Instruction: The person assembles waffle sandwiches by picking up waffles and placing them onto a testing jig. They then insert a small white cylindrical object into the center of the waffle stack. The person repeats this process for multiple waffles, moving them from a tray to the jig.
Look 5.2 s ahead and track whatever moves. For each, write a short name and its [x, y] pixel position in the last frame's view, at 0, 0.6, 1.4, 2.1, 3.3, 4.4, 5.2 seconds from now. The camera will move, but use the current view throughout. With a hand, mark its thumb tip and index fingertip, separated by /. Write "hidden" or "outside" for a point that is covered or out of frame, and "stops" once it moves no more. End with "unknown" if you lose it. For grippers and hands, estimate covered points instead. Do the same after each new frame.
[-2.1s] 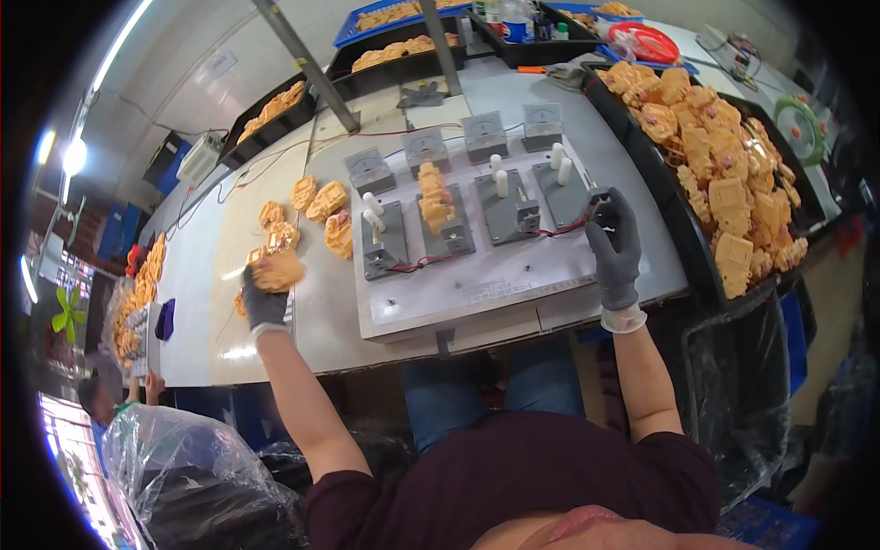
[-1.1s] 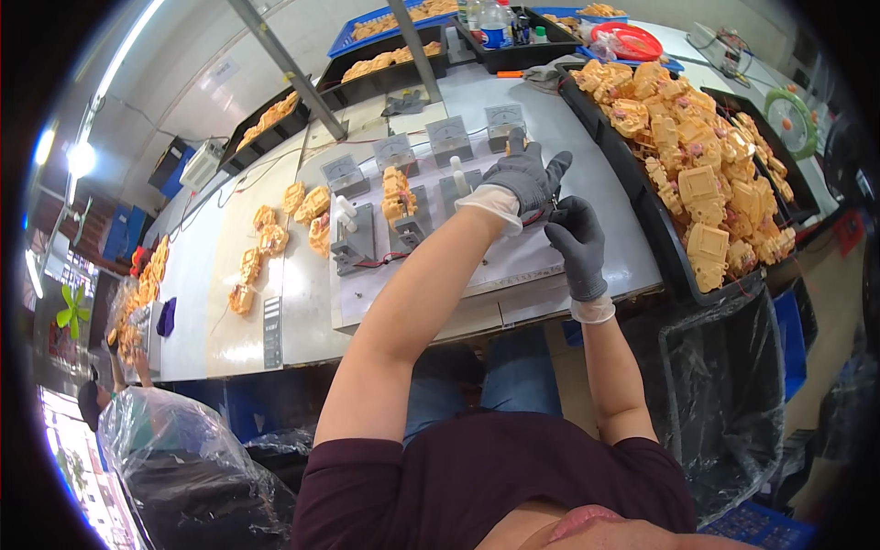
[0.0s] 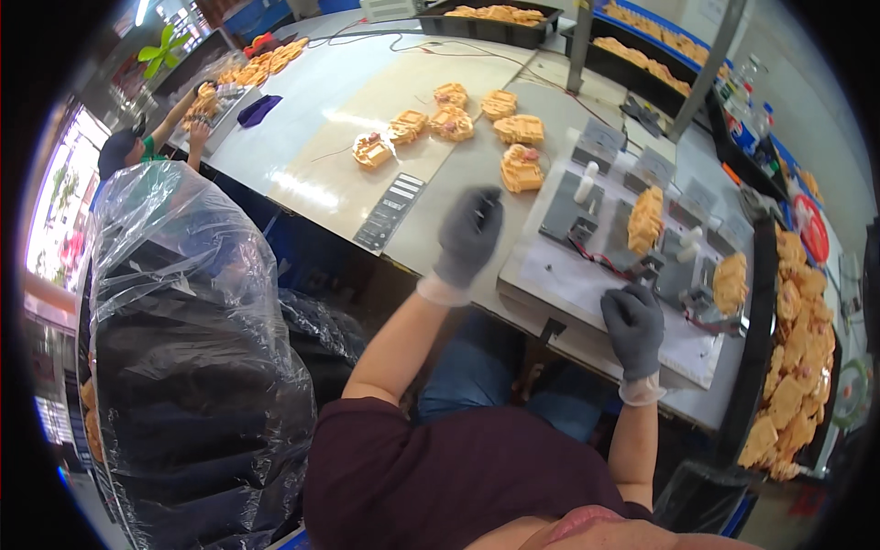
orange plastic gearbox with wires: [645, 220] [645, 220] [645, 220] [645, 220] [793, 245] hidden hidden
orange plastic gearbox with wires: [371, 150] [380, 170] [385, 157] [629, 312] [585, 306] [661, 187] [643, 217]
left hand: [494, 204]/[496, 192] [402, 173]/[386, 163] [363, 172]/[381, 161] [614, 327]/[621, 293] [595, 300]/[589, 290] [672, 205]/[672, 179] [612, 279]/[613, 249]
right hand: [609, 303]/[613, 294] [611, 303]/[618, 282] [619, 300]/[626, 280] [602, 310]/[617, 277] [795, 253]/[805, 231] [620, 290]/[644, 257] [601, 290]/[612, 276]

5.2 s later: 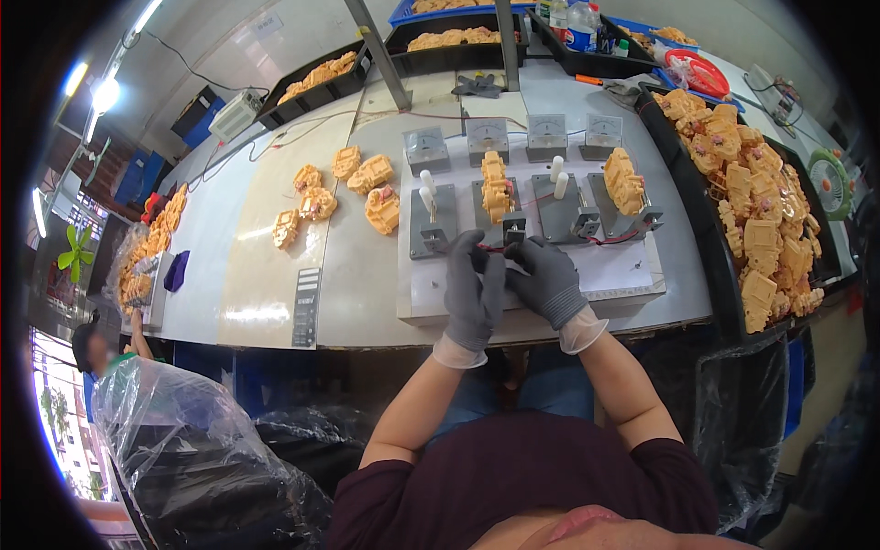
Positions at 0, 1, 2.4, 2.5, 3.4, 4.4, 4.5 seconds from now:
orange plastic gearbox with wires: [382, 209] [382, 212] [355, 241] stops
left hand: [496, 260]/[483, 234] [378, 207]/[377, 194] [329, 238]/[293, 237] [358, 235]/[315, 228] [632, 271]/[639, 223] [499, 297]/[492, 289] [479, 280]/[472, 271]
right hand: [503, 271]/[509, 252] [643, 252]/[648, 259] [631, 259]/[642, 244] [628, 261]/[641, 244] [616, 192]/[626, 165] [506, 281]/[510, 271] [497, 280]/[506, 273]

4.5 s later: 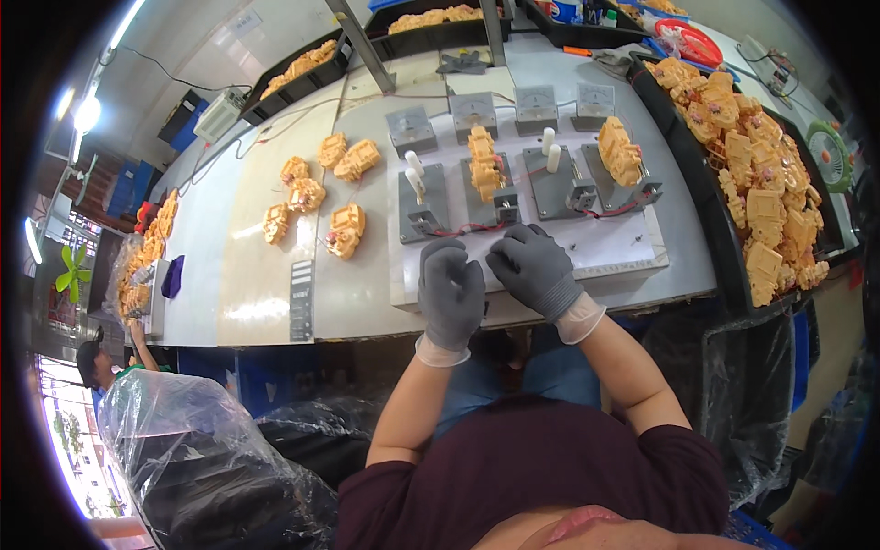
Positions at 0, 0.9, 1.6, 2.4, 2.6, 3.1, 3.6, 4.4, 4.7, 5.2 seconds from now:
left hand: [473, 262]/[464, 252] [483, 257]/[475, 248] [504, 253]/[496, 243] [518, 255]/[512, 242] [514, 254]/[509, 241] [504, 253]/[503, 245] stops
right hand: [492, 260]/[501, 252] [498, 265]/[505, 258] [508, 260]/[504, 241] [524, 255]/[517, 236] [521, 255]/[515, 233] [635, 243]/[640, 233] [641, 232]/[645, 235] [638, 232]/[643, 235] [638, 234]/[644, 234] [641, 235]/[646, 219]

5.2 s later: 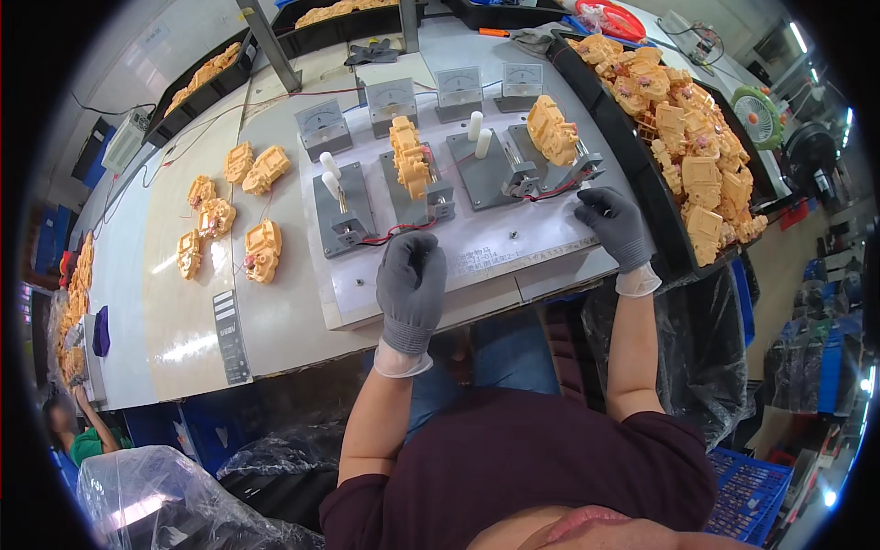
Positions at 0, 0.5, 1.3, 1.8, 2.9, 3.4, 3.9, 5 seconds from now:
left hand: [433, 252]/[430, 244] [427, 250]/[429, 241] [448, 257]/[448, 242] [593, 227]/[578, 169] [582, 224]/[574, 194] [586, 226]/[569, 161] stops
right hand: [577, 213]/[581, 195] [575, 210]/[578, 200] [577, 208]/[581, 209] [569, 222]/[575, 193] stops

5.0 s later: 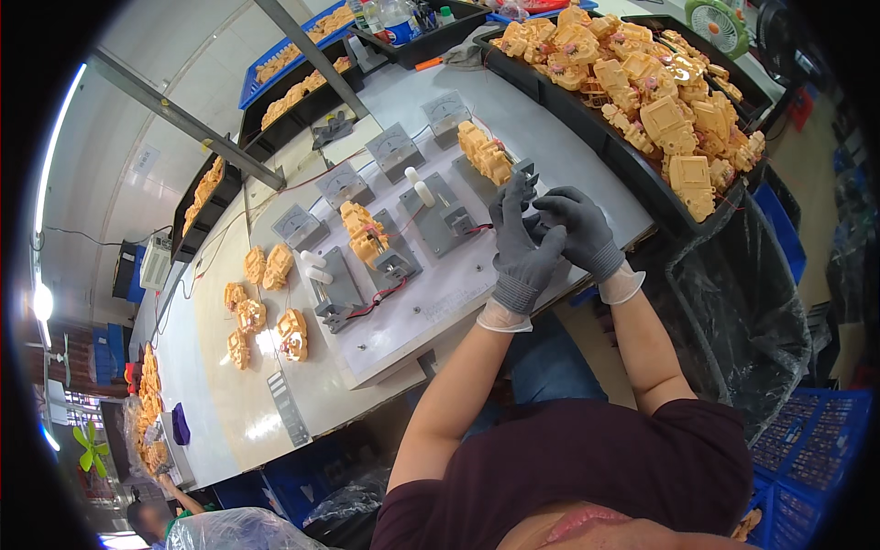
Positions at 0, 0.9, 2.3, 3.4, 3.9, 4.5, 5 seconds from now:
orange plastic gearbox with wires: [485, 153] [485, 153] [705, 120] hidden hidden hidden hidden
orange plastic gearbox with wires: [291, 334] [291, 334] [291, 334] [301, 322] [375, 176] [469, 134] [484, 152]
left hand: [554, 232]/[514, 174] [557, 232]/[517, 172] [546, 231]/[525, 182] [306, 328]/[286, 327] [349, 167]/[348, 151] [527, 147]/[488, 135] [362, 309]/[342, 296]
right hand: [539, 233]/[538, 205] [539, 233]/[539, 203] [690, 133]/[716, 106] [541, 190]/[554, 153] [529, 199]/[532, 173] [525, 207]/[529, 179] [536, 223]/[537, 183]

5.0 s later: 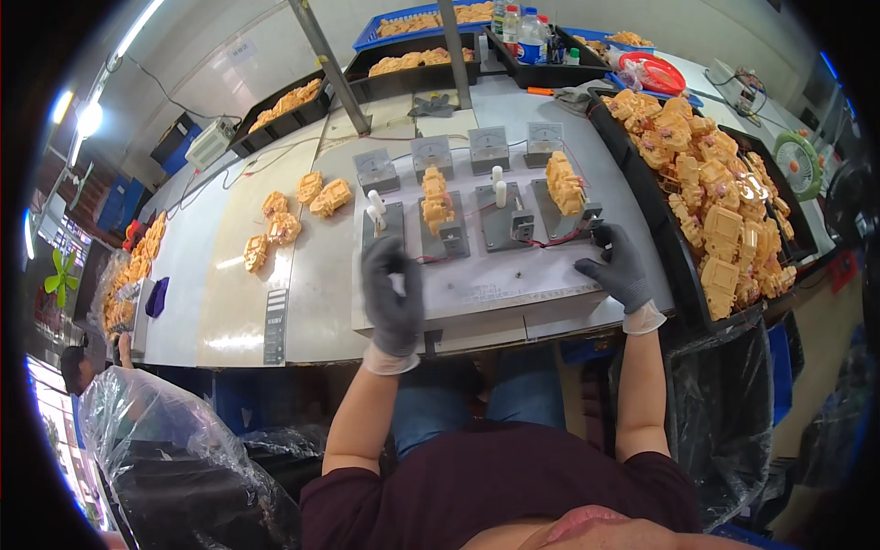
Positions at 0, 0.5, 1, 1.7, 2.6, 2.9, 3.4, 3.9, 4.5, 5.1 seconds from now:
orange plastic gearbox with wires: [436, 199] [436, 199] [436, 199] [436, 199] [436, 199] [436, 199] [436, 199] [437, 186] [604, 170] [587, 167]
orange plastic gearbox with wires: [331, 197] [331, 197] [338, 204] [319, 274] [488, 294] [478, 283] [477, 287] [459, 291] [452, 287] [425, 218]
left hand: [407, 261]/[397, 240] [338, 251]/[339, 244] [354, 219]/[342, 200] [300, 298]/[308, 270] [489, 314]/[477, 278] [478, 305]/[465, 269] [474, 308]/[471, 272] [447, 305]/[452, 264] [444, 306]/[458, 273] [418, 229]/[392, 196]
right hand: [579, 263]/[593, 230] [519, 283]/[520, 272] [497, 283]/[498, 275] [456, 288]/[457, 278] [506, 282]/[496, 265] [491, 303]/[483, 276] [472, 288]/[470, 260] [417, 219]/[425, 173] [606, 183]/[609, 156] [580, 212]/[589, 184]

